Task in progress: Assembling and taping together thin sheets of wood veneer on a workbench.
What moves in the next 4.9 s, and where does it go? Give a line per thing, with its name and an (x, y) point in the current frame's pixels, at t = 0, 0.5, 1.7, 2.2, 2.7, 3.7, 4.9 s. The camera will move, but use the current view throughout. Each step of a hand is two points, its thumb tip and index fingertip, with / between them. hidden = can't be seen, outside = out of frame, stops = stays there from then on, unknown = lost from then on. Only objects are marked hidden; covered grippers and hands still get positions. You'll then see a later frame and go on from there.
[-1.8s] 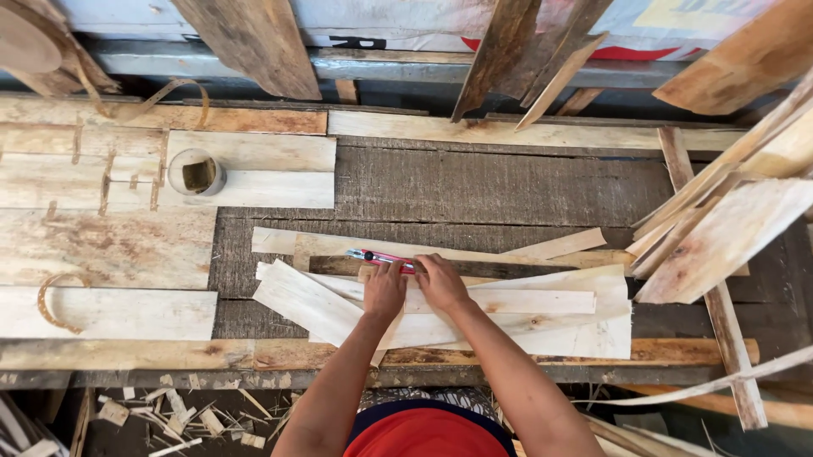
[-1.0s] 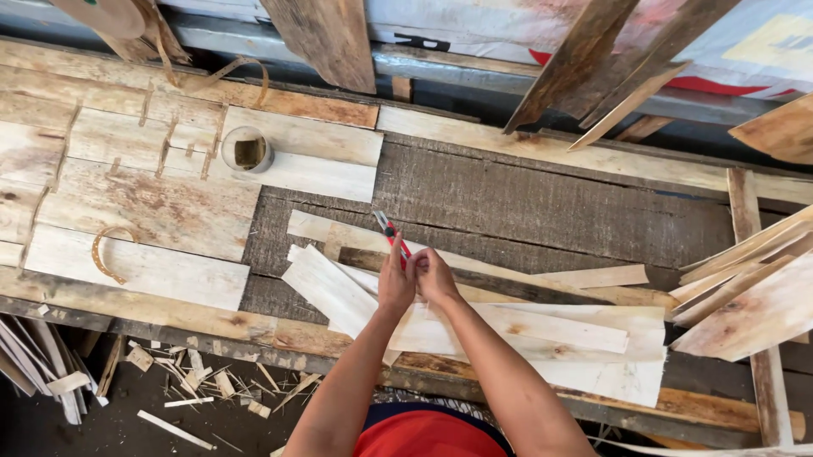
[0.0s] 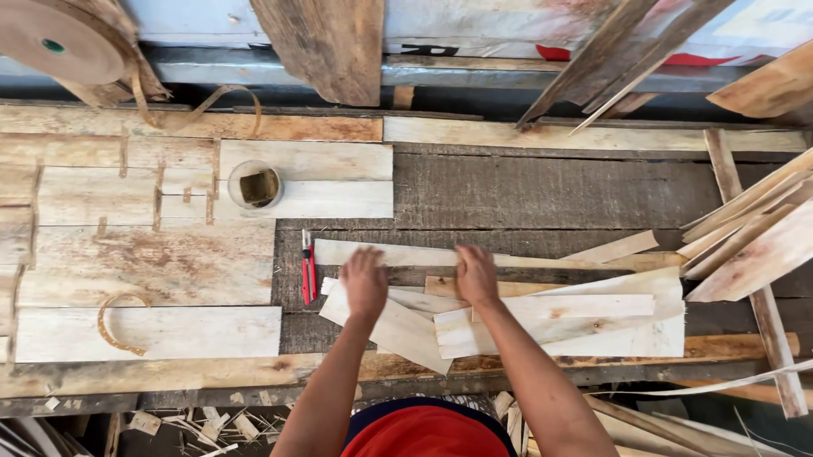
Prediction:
wide pale veneer sheet: (508, 261) (478, 259) (493, 221) (499, 199) (518, 196) stops
dark brown wooden slat: (508, 275) (511, 275) (499, 289) stops
left hand: (382, 265)/(381, 253) (455, 274)/(457, 256) (462, 254)/(453, 229) (480, 242)/(471, 198) (491, 230)/(487, 193) (493, 223)/(488, 190) (497, 222)/(489, 188)
right hand: (459, 261)/(456, 247) (488, 258)/(491, 255) (489, 185)/(480, 180) (494, 158)/(487, 157) (510, 152)/(505, 149) (502, 149)/(507, 142) (507, 153)/(529, 140)

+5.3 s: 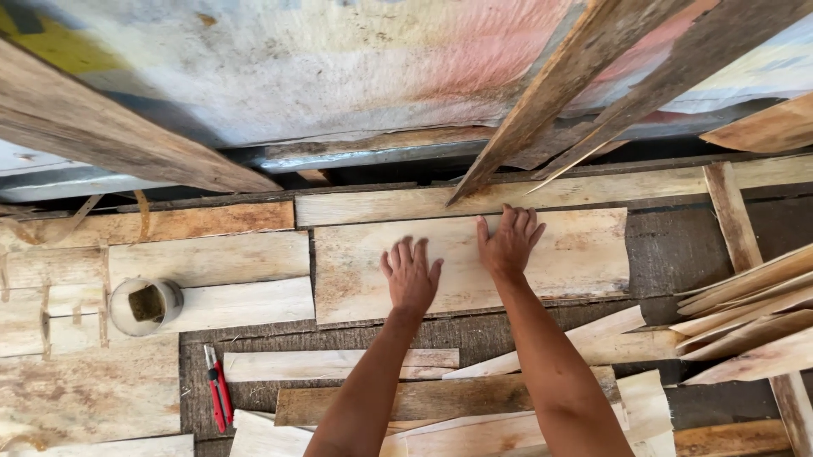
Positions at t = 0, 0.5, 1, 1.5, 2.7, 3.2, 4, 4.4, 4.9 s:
left hand: (441, 261)/(422, 244) (425, 237)/(404, 209) (425, 237)/(405, 209) (424, 237)/(404, 208) (433, 245)/(402, 192) (431, 242)/(404, 201) (365, 344)/(349, 313) (278, 385)/(270, 372) (237, 393)/(211, 385)
right hand: (477, 221)/(506, 206) (485, 218)/(516, 201) (487, 220)/(519, 200) (485, 222)/(519, 202) (491, 223)/(515, 203) (493, 223)/(512, 202) (406, 324)/(415, 294) (344, 375)/(345, 346) (326, 392)/(326, 368)

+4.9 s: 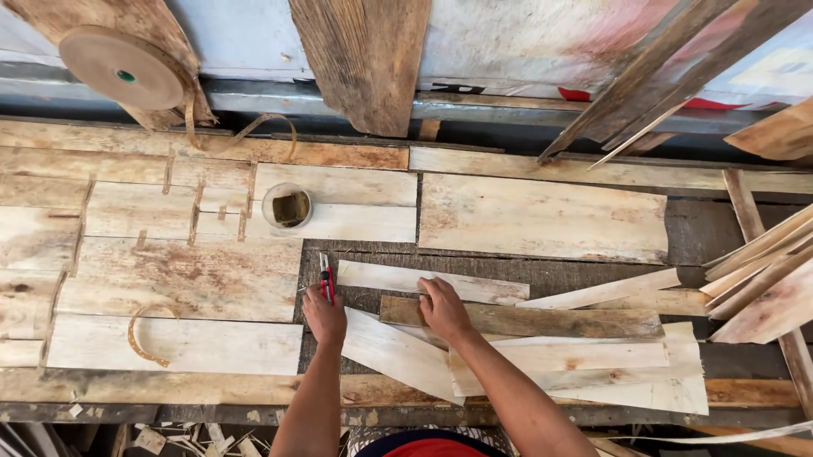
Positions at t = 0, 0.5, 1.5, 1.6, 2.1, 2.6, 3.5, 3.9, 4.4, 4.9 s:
red utility knife: (327, 281) (420, 236) (434, 166) (432, 167) (433, 166) (433, 163) (477, 170) (479, 169) (484, 182) (491, 186)
left hand: (339, 297)/(320, 286) (420, 259)/(413, 250) (417, 197)/(404, 174) (416, 197)/(404, 174) (417, 198)/(406, 175) (419, 198)/(414, 174) stops
right hand: (420, 298)/(421, 280) (417, 245)/(415, 246) (435, 188)/(438, 162) (434, 188)/(437, 164) (433, 185)/(435, 166) (434, 190)/(436, 164) (469, 200)/(485, 174) (472, 200)/(484, 175) (480, 198)/(487, 193) (477, 177)/(482, 154)

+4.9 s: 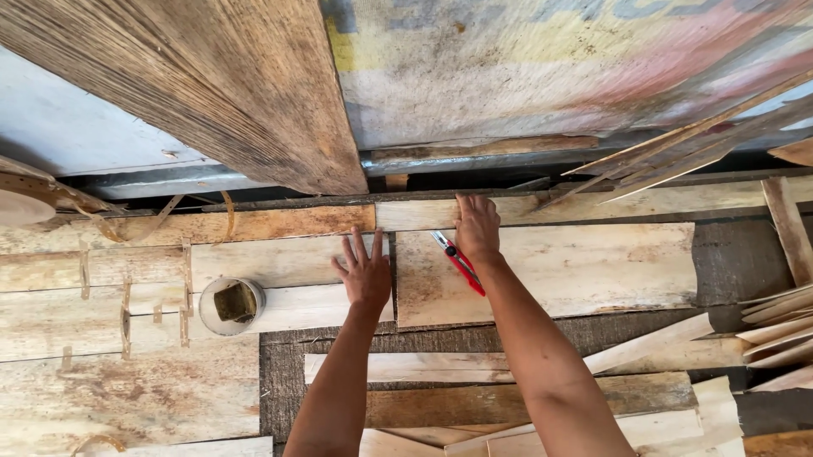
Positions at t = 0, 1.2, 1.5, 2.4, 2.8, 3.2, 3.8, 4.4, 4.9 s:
long narrow pale veneer strip: (616, 204) (608, 204) (611, 206) (612, 211) (614, 217) (605, 219) (609, 229) (600, 224) (615, 229)
left hand: (385, 257)/(377, 228) (385, 256)/(370, 228) (385, 256)/(370, 229) (385, 256)/(371, 229) (385, 259)/(370, 230) (383, 258)/(367, 237) (384, 259)/(370, 249) (385, 260)/(370, 238) (396, 275)/(380, 255)
right hand: (455, 222)/(458, 195) (463, 214)/(467, 202) (463, 216)/(464, 199) (459, 237)/(459, 201) (457, 221)/(459, 220) (450, 218)/(460, 222) (437, 251)/(443, 212) (437, 245)/(430, 214) (482, 273)/(482, 254)

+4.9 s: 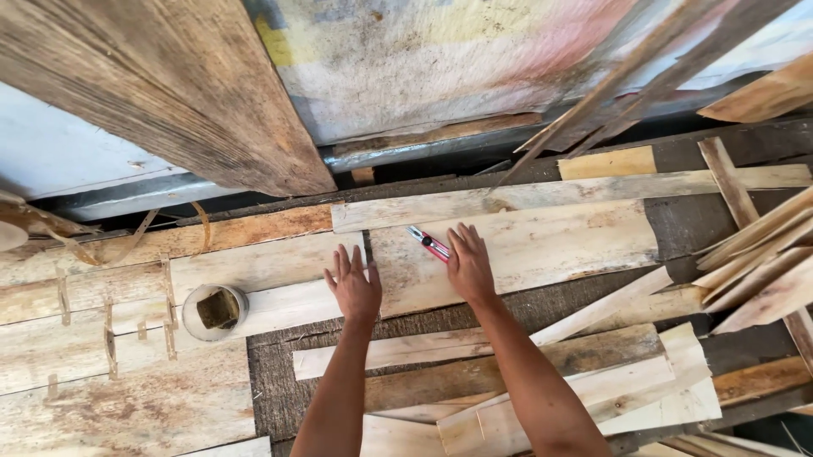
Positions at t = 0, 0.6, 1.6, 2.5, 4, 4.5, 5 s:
long narrow pale veneer strip: (565, 193) (565, 193) (599, 188) (592, 201) (585, 216) (575, 209) (574, 188)
short yellowish veneer piece: (607, 163) (607, 163) (629, 153) (631, 148) (542, 297) stops
left hand: (371, 262)/(354, 246) (434, 285)/(428, 266) (509, 215)/(496, 190) (510, 241)/(501, 216) (424, 272)/(414, 246) (425, 267)/(412, 228) (424, 241)/(409, 202)
right hand: (451, 249)/(449, 231) (459, 264)/(461, 242) (540, 175)/(553, 157) (550, 172)/(553, 155) (485, 256)/(487, 230) (494, 242)/(483, 205) (488, 221)/(481, 188)

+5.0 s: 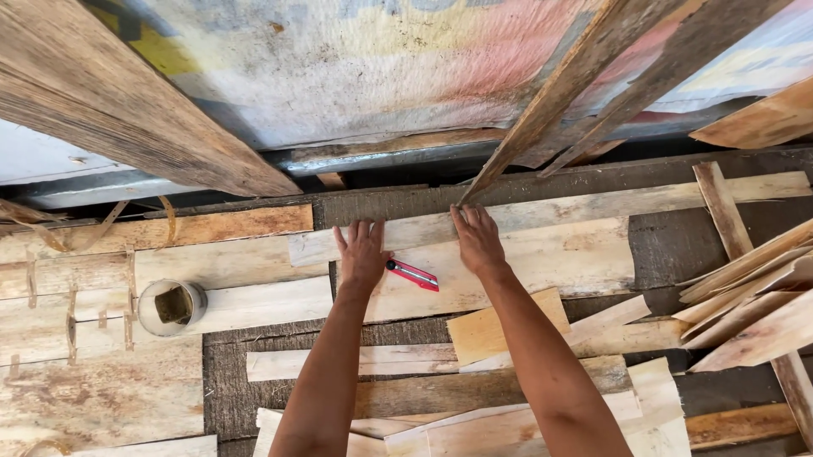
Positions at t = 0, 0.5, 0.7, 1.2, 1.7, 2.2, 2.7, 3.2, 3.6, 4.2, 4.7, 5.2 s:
long narrow pale veneer strip: (544, 213) (526, 205) (519, 204) (511, 205) (525, 196) (533, 190) (540, 186) stops
left hand: (392, 255)/(380, 215) (364, 247)/(352, 210) (356, 250)/(345, 213) (339, 258)/(333, 220) (350, 247)/(347, 210) (372, 235)/(369, 201) (390, 228)/(385, 196) (386, 239)/(379, 216) (389, 241)/(377, 218) (389, 241)/(376, 216) (370, 239)/(357, 219) (352, 241)/(322, 220)
right hand: (460, 238)/(454, 205) (436, 229)/(426, 199) (431, 230)/(420, 200) (421, 235)/(406, 208) (437, 223)/(418, 197) (455, 222)/(438, 189) (436, 221)/(431, 190) (447, 216)/(441, 186) stops

